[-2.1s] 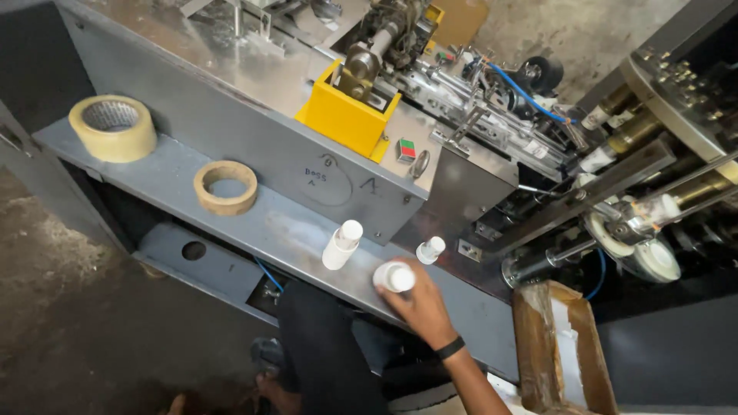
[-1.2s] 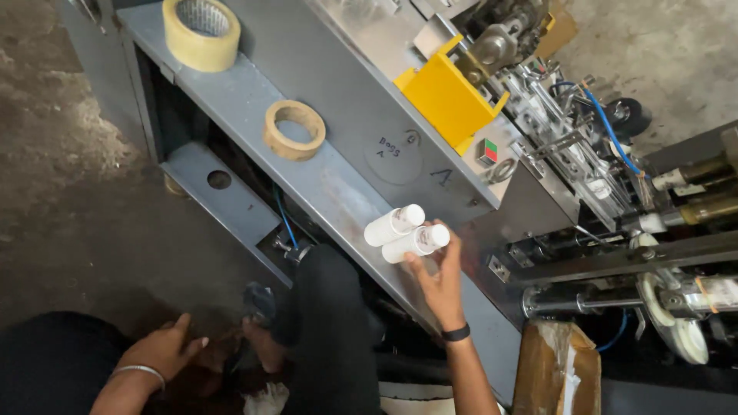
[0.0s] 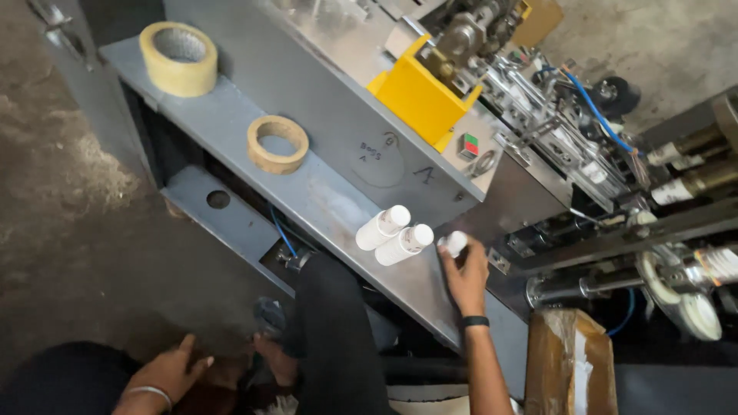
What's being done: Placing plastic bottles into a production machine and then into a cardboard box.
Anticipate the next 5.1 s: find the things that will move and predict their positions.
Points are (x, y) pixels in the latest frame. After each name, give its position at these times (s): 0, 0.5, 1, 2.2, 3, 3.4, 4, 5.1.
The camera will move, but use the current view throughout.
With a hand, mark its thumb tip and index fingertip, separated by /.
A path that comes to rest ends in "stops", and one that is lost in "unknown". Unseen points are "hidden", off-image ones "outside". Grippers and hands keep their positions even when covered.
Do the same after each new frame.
stack of white paper cups: (404, 244) (404, 244) (404, 244) (404, 244) (393, 294) (380, 345) (226, 337) hidden
clear plastic sleeve: hidden hidden (590, 323) (340, 328) (402, 289) (380, 333) (233, 338) hidden
right hand: (445, 248)/(467, 236) (594, 365)/(597, 360) (578, 342)/(582, 340) (364, 347)/(361, 350) (379, 340)/(383, 331) (384, 316)/(383, 308) (554, 364)/(523, 346) (300, 332)/(303, 323)

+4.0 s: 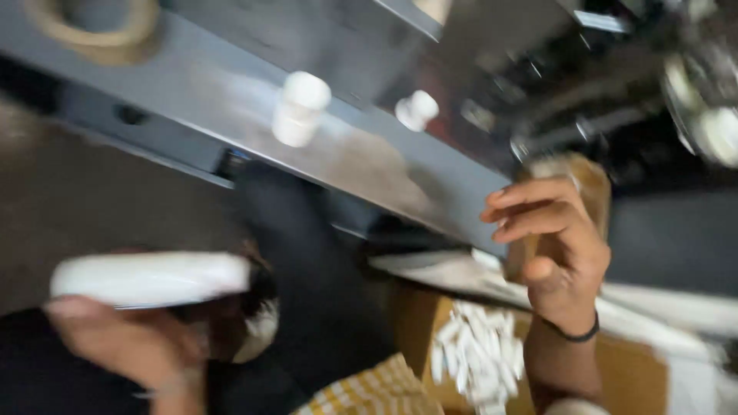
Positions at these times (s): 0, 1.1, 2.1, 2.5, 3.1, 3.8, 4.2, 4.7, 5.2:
left hand: (213, 275)/(217, 273) (200, 282)/(183, 272) (211, 301)/(190, 277) stops
right hand: (532, 266)/(494, 234) (186, 285)/(193, 269) (226, 303)/(221, 284) stops

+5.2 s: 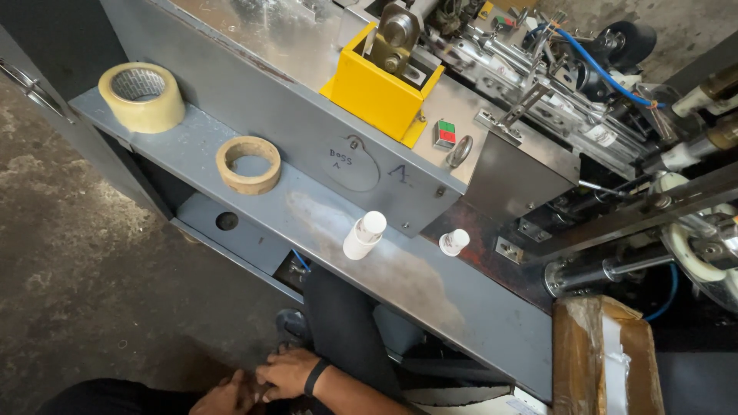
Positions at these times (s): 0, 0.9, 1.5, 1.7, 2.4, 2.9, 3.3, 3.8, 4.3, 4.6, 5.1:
left hand: (248, 398)/(238, 369) (250, 399)/(236, 369) (250, 398)/(235, 369) (250, 396)/(235, 368) (247, 398)/(236, 367) (248, 394)/(242, 369) (251, 395)/(252, 384) (245, 392)/(249, 369) (251, 395)/(248, 374) stops
right hand: (266, 402)/(264, 381) (265, 403)/(263, 382) (266, 402)/(264, 380) (265, 401)/(263, 379) (265, 400)/(260, 383) (262, 404)/(246, 390) stops

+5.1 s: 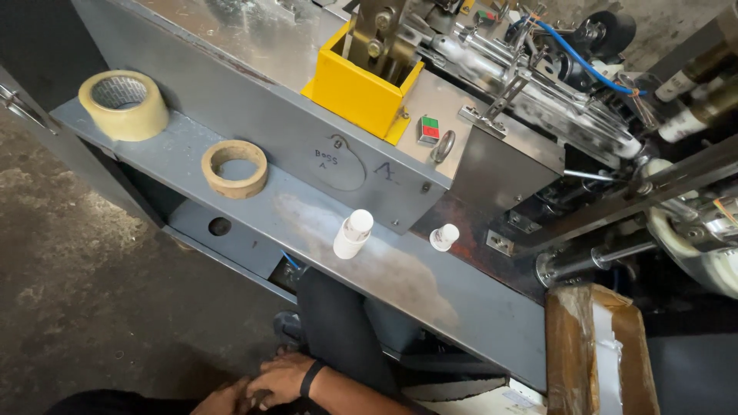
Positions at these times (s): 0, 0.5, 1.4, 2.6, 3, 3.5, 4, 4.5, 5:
left hand: (249, 399)/(251, 379) (250, 399)/(250, 382) (247, 391)/(247, 368) (252, 389)/(254, 371) (246, 379)/(241, 355) (217, 347)/(213, 328) (219, 337)/(226, 333) (219, 335)/(219, 350) (212, 344)/(212, 355)
right hand: (263, 411)/(248, 397) (262, 413)/(246, 401) (265, 407)/(251, 395) (268, 405)/(255, 393) (266, 398)/(252, 377) (237, 358)/(201, 330) (237, 363)/(207, 330) (241, 386)/(220, 350) outside/(221, 384)

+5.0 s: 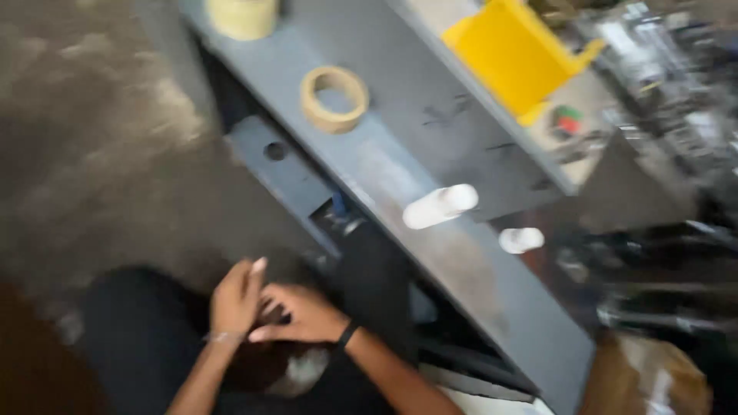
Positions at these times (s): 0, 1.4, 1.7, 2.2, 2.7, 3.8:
left hand: (257, 265)/(252, 275) (251, 235)/(288, 258) (253, 234)/(289, 263) (227, 240)/(270, 253) (230, 243)/(268, 254) (232, 247)/(250, 256)
right hand: (254, 340)/(255, 306) (252, 325)/(275, 305) (253, 311)/(272, 304) (260, 297)/(264, 293) (253, 324)/(259, 310) (256, 325)/(261, 316)

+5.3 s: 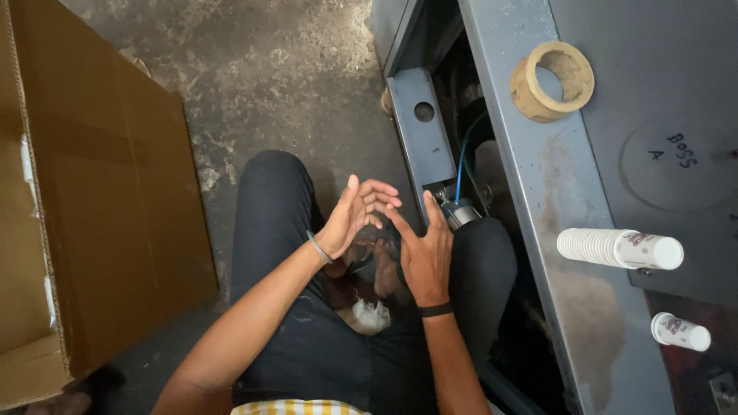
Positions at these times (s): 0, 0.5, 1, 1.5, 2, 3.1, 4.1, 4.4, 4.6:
left hand: (351, 176)/(394, 195) (387, 204)/(396, 211) (388, 207)/(400, 215) (389, 208)/(394, 217) (360, 180)/(394, 192) (360, 179)/(410, 186) (375, 194)/(414, 201) (356, 179)/(405, 186) (354, 178)/(404, 185)
right hand: (407, 231)/(392, 207) (403, 232)/(392, 211) (402, 229)/(392, 214) (396, 236)/(390, 221) (406, 225)/(411, 209) (396, 230)/(415, 198) (391, 238)/(399, 228) (392, 238)/(398, 221) (390, 239)/(395, 223)

